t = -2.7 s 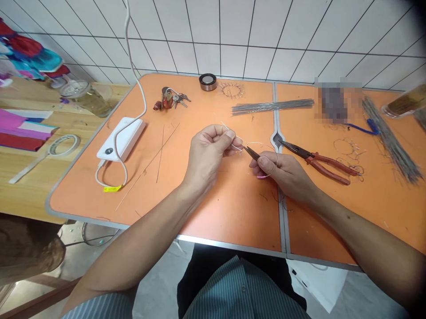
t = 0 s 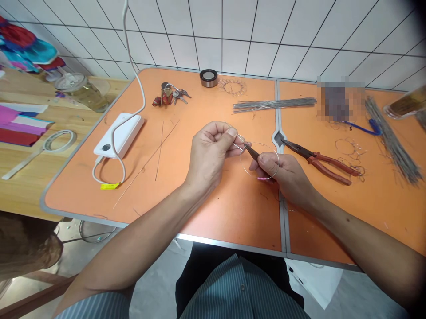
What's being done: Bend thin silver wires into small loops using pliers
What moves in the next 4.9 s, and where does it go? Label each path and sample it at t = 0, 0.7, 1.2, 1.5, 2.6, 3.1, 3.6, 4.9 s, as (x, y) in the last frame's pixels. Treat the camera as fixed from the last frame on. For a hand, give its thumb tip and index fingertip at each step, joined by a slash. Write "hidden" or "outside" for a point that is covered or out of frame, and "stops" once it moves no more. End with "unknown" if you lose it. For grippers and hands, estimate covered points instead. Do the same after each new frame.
silver wire loop with pink beads: (258, 159) (256, 166) (252, 165) (253, 189) (258, 192) (258, 195) (254, 183) (259, 173)
yellow-handled pliers: (260, 160) (274, 161) (285, 153) (283, 137) (275, 148) (283, 146) (272, 158) (301, 135)
left hand: (245, 123)/(234, 135) (258, 126)/(239, 135) (257, 127)/(240, 134) (271, 154)/(256, 158) (268, 168)/(259, 171) (273, 166)/(258, 166) (272, 145)/(252, 150) (265, 154)/(259, 158)
right hand: (258, 154)/(252, 174) (266, 160)/(263, 168) (274, 156)/(278, 162) (263, 143)/(265, 145) (252, 161)/(265, 157) (258, 154)/(271, 153) (252, 172)/(263, 169) (277, 140)/(285, 138)

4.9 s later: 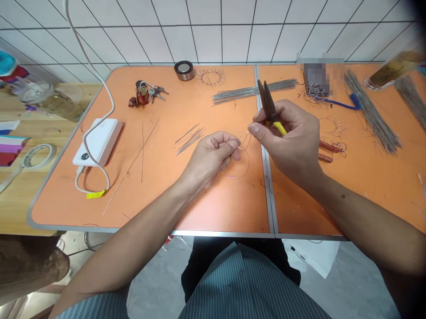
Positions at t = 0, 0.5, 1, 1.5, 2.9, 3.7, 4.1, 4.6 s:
silver wire loop with pink beads: (238, 161) (239, 165) (239, 168) (239, 168) (236, 180) (230, 167) (234, 165) (234, 166)
yellow-handled pliers: (272, 118) (270, 122) (269, 123) (267, 123) (253, 133) (252, 136) (245, 141) (243, 142)
left hand: (242, 142)/(238, 147) (243, 146)/(243, 152) (246, 152)/(242, 156) (247, 153)/(245, 155) (247, 155)/(242, 155) (233, 139)/(227, 143) (231, 135)/(226, 140) (231, 134)/(226, 140)
right hand: (251, 126)/(257, 123) (245, 128)/(254, 128) (243, 130)/(256, 127) (241, 133)/(253, 128) (236, 149)/(246, 138) (232, 151)/(244, 142) (231, 155)/(239, 146) (233, 155)/(239, 148)

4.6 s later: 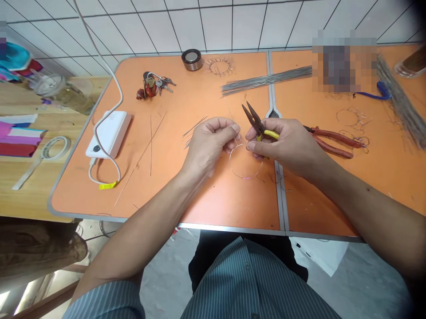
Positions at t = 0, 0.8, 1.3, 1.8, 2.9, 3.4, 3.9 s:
silver wire loop with pink beads: (245, 160) (248, 162) (248, 160) (244, 143) (235, 132) (242, 140) (235, 142)
yellow-handled pliers: (262, 132) (262, 131) (262, 132) (267, 128) (278, 117) (264, 163) (263, 165)
left hand: (243, 126)/(237, 133) (245, 134)/(238, 133) (243, 128)/(236, 136) (233, 109)/(221, 119) (226, 94)/(215, 110) (231, 102)/(219, 113) (223, 105)/(212, 116)
right hand: (244, 149)/(251, 141) (246, 147)/(250, 140) (249, 146)/(250, 141) (257, 126)/(263, 142) (273, 118)/(272, 126) (256, 167)/(262, 164) (318, 141)/(323, 136)

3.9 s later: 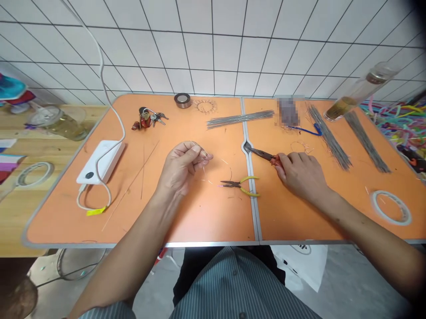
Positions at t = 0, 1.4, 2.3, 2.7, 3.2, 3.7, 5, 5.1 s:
silver wire loop with pink beads: (215, 170) (212, 182) (212, 181) (211, 181) (212, 181) stops
red-handled long-nose pliers: (275, 159) (242, 175) (241, 179) (242, 178) (243, 176) stops
left hand: (206, 146)/(198, 151) (193, 154)/(190, 163) (193, 154)/(190, 162) (193, 154)/(190, 163) (194, 154)/(190, 163) stops
right hand: (278, 165)/(283, 160) (253, 177)/(245, 166) (250, 181)/(242, 175) (250, 180)/(243, 173) (250, 178)/(245, 168) (247, 179)/(246, 168) (249, 175)/(247, 165) (249, 175)/(247, 166)

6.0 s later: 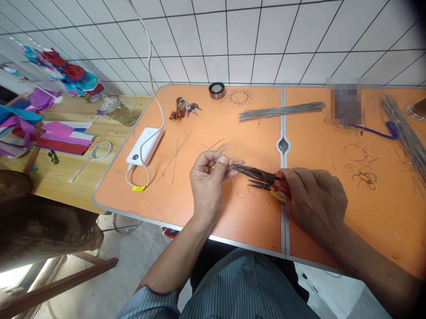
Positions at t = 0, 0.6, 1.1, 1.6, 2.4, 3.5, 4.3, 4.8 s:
right hand: (280, 180)/(284, 174) (281, 179)/(285, 174) (281, 180)/(285, 180) (277, 182)/(279, 176) (276, 182)/(278, 180) (276, 184)/(279, 182) (275, 184)/(272, 179) (273, 184)/(270, 179)

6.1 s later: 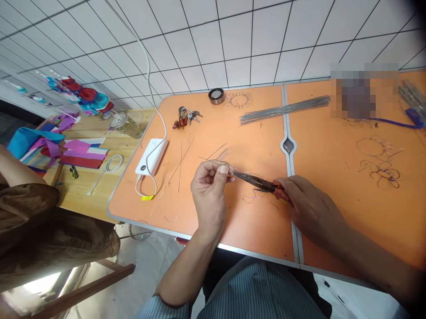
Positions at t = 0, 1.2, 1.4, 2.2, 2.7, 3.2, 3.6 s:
right hand: (281, 191)/(275, 186) (282, 191)/(274, 191) (282, 192)/(274, 191) (281, 193)/(276, 199) (283, 191)/(276, 191) (281, 189)/(275, 182) (286, 190)/(277, 182)

